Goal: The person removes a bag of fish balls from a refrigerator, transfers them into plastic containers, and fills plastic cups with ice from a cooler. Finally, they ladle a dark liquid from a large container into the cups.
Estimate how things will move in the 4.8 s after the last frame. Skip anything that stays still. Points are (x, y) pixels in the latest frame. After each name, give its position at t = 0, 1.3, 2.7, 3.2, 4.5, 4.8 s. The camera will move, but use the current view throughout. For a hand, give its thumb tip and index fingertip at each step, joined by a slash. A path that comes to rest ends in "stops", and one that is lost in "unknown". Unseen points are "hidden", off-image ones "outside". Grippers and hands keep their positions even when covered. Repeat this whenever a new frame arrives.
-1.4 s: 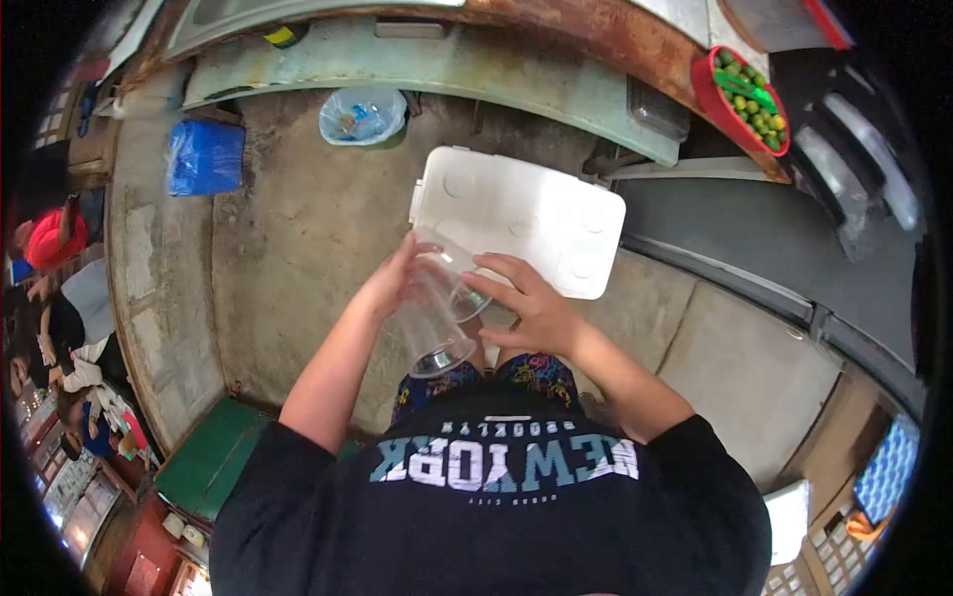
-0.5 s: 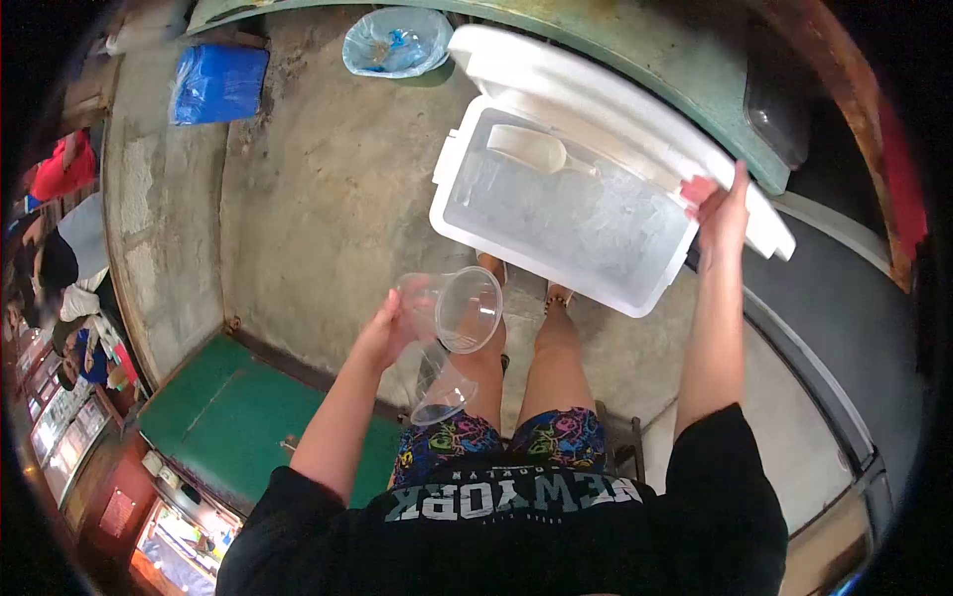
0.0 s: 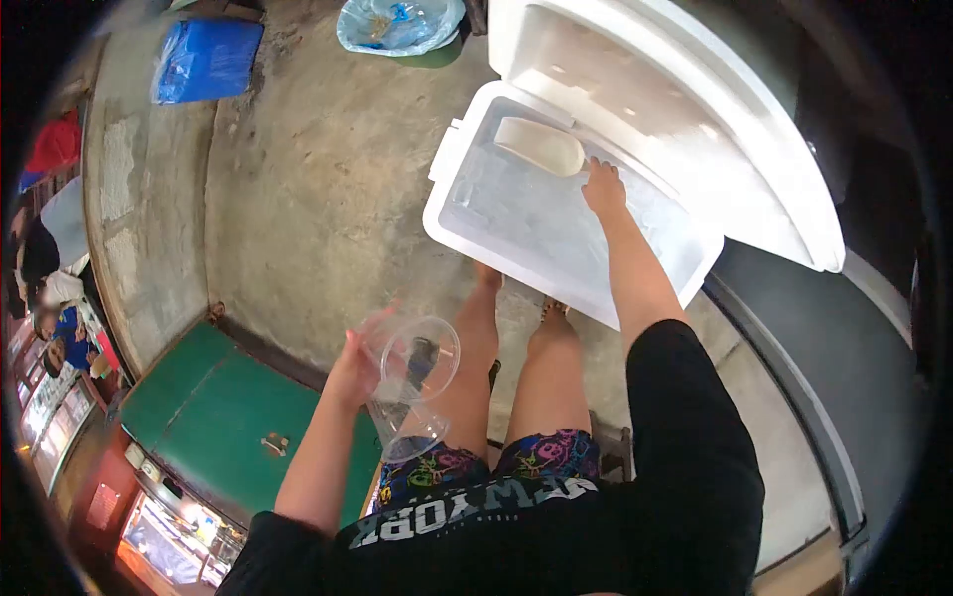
clear plastic cup: (411, 353) (424, 290) (466, 259) (542, 235) (496, 206) (532, 218)
clear plastic cup: (407, 422) (424, 363) (461, 319) (513, 286) (476, 275) (508, 277)
white ice scoop: (545, 148) (534, 179) (562, 185) (641, 283) (603, 220) (619, 256)
left hand: (345, 331)/(388, 312) (366, 280)/(395, 276) (417, 244)/(433, 242) (511, 194)/(533, 205) (449, 191)/(474, 206) (493, 190)/(510, 210)
right hand: (587, 183)/(594, 161) (562, 217)/(572, 206) (594, 221)/(603, 198) (697, 318)/(701, 296) (638, 262)/(644, 241) (670, 302)/(678, 272)

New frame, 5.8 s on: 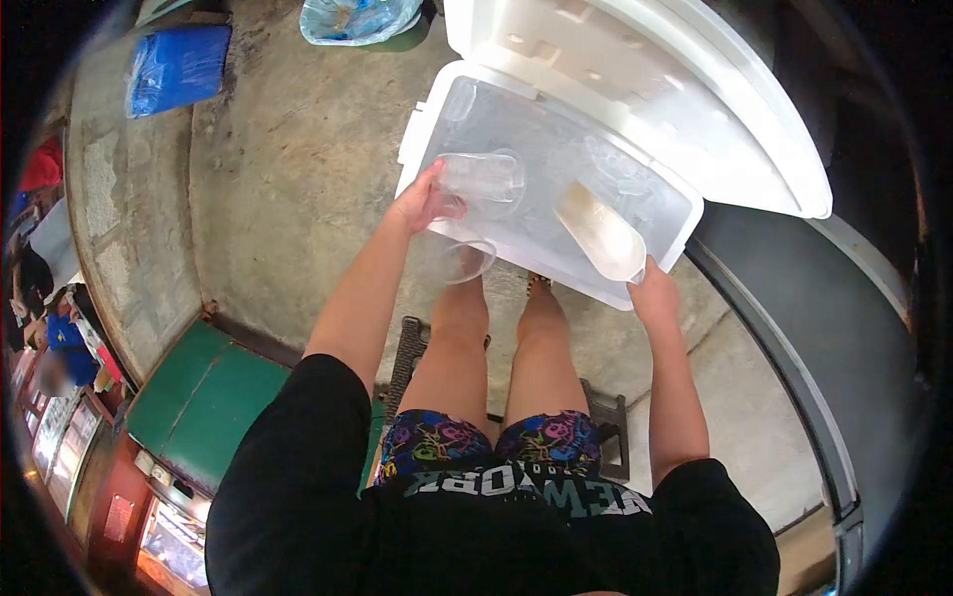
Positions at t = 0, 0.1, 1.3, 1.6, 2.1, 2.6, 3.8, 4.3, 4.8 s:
clear plastic cup: (482, 180) (481, 179) (405, 207) (417, 200) (437, 195) (510, 151) (502, 154) (361, 298) (359, 549)
clear plastic cup: (456, 253) (460, 251) (398, 284) (406, 277) (423, 269) (502, 225) (488, 251) (412, 415) (450, 568)
white cooler lid: (643, 86) (643, 86) (643, 86) (643, 86) (643, 86) (643, 86) (643, 86) (640, 61) (530, 139)
white ice scoop: (603, 234) (599, 229) (539, 183) (510, 164) (526, 156) (593, 257) (562, 200) (503, 166) (503, 166)
left hand: (437, 159)/(462, 171) (437, 158)/(460, 170) (360, 190)/(402, 186) (366, 183)/(411, 180) (390, 182)/(426, 183) (462, 148)/(485, 159) (453, 155)/(491, 167) (316, 342)/(380, 323) (380, 568)/(388, 557)
right hand: (632, 284)/(644, 264) (629, 280)/(640, 259) (559, 197)/(565, 190) (531, 185)/(536, 178) (559, 187)/(566, 172) (656, 301)/(660, 276) (619, 260)/(624, 234) (750, 152)/(789, 98) (607, 383)/(597, 344)

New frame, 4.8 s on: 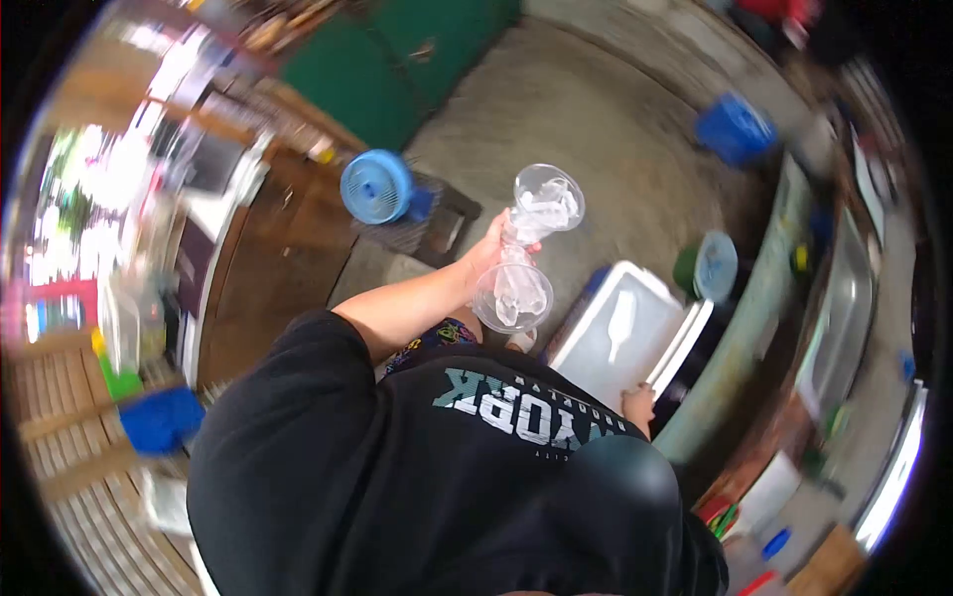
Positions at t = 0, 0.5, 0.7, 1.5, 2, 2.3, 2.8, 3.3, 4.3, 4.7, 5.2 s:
clear plastic cup: (543, 206) (265, 254) (201, 282) (186, 222) stops
clear plastic cup: (512, 291) (294, 310) (241, 337) (177, 357) (167, 402) (175, 424) (175, 418) (176, 415) (182, 423) (163, 415) (141, 392)
clear hinged drink container lid: hidden (109, 315) (109, 315) (109, 315) (106, 316) (91, 319) (86, 298) stops
white plastic ladle: hidden hidden hidden hidden hidden hidden (102, 307) (127, 305) (123, 321) (124, 328) (128, 331)
left hand: (502, 208)/(534, 232) (260, 279)/(276, 266) (209, 317)/(225, 299) (181, 354)/(180, 352) (170, 390)/(170, 407) (175, 409)/(179, 427) (176, 399)/(176, 418) (177, 398)/(178, 419) (180, 406)/(184, 426) (162, 398)/(165, 418) (143, 377)/(143, 395)
right hand: (620, 388)/(640, 380) (247, 280)/(238, 241) (194, 296)/(184, 267) (183, 239)/(183, 212) (115, 322)/(106, 316) (79, 314)/(76, 309) (111, 290)/(108, 285) (124, 304)/(123, 300) (123, 322)/(124, 315) (124, 332)/(128, 330) (128, 332)/(131, 328)

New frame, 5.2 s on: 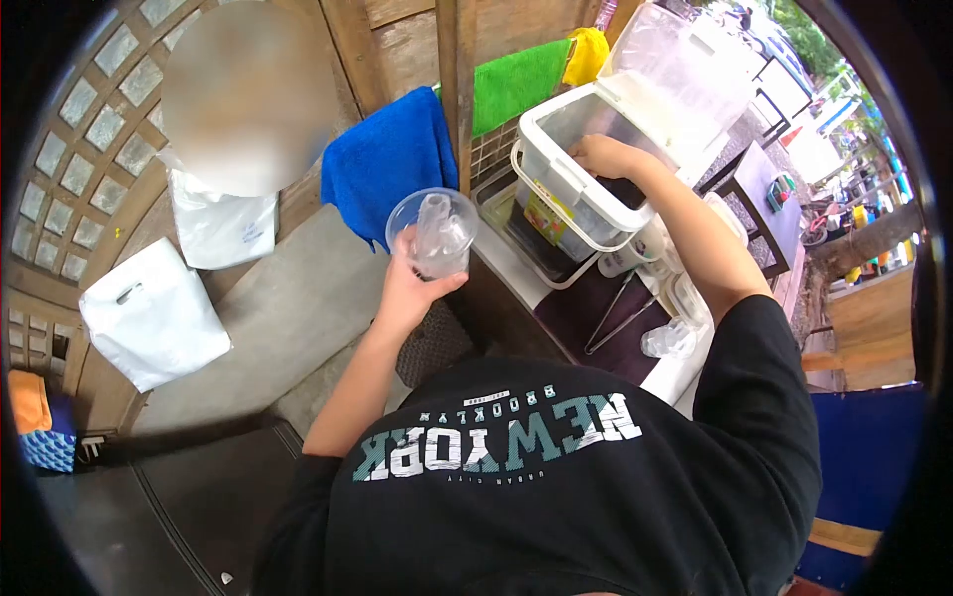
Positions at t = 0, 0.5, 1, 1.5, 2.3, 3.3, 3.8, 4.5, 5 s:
clear plastic cup: (435, 234) (484, 143) (551, 76) (574, 77) (564, 77) (563, 73) (566, 72) (601, 98) (611, 106)
white plastic ladle: (576, 161) (597, 171) (632, 160) (671, 124) hidden (614, 161) (654, 144) (689, 80) (685, 88)
left hand: (463, 277)/(429, 227) (512, 188)/(484, 140) (570, 109)/(542, 76) (589, 105)/(560, 68) (583, 118)/(550, 72) (584, 105)/(549, 65) (582, 100)/(548, 63) (613, 128)/(579, 86) (627, 136)/(588, 96)
right hand: (576, 164)/(578, 169) (616, 139)/(609, 151) (724, 79)/(714, 91) (777, 45)/(774, 52) (610, 166)/(611, 167) (674, 102)/(663, 114) (762, 64)/(751, 77) unknown

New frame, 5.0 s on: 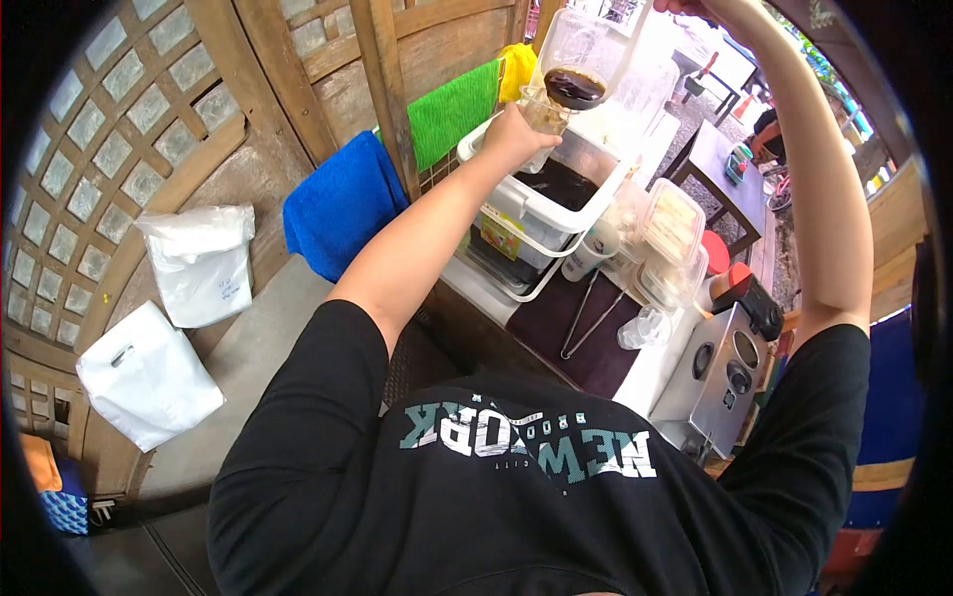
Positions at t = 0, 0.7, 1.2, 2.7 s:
clear plastic cup: (541, 116) (541, 116) (525, 101) (504, 98)
white plastic ladle: (596, 83) (590, 87) (556, 84) (570, 186)
left hand: (559, 142)/(518, 111) (556, 143)/(518, 114) (547, 128)/(504, 102) (525, 118)/(486, 95)
right hand: outside outside/(614, 20) (589, 213)/(600, 204) (613, 108)/(609, 122)

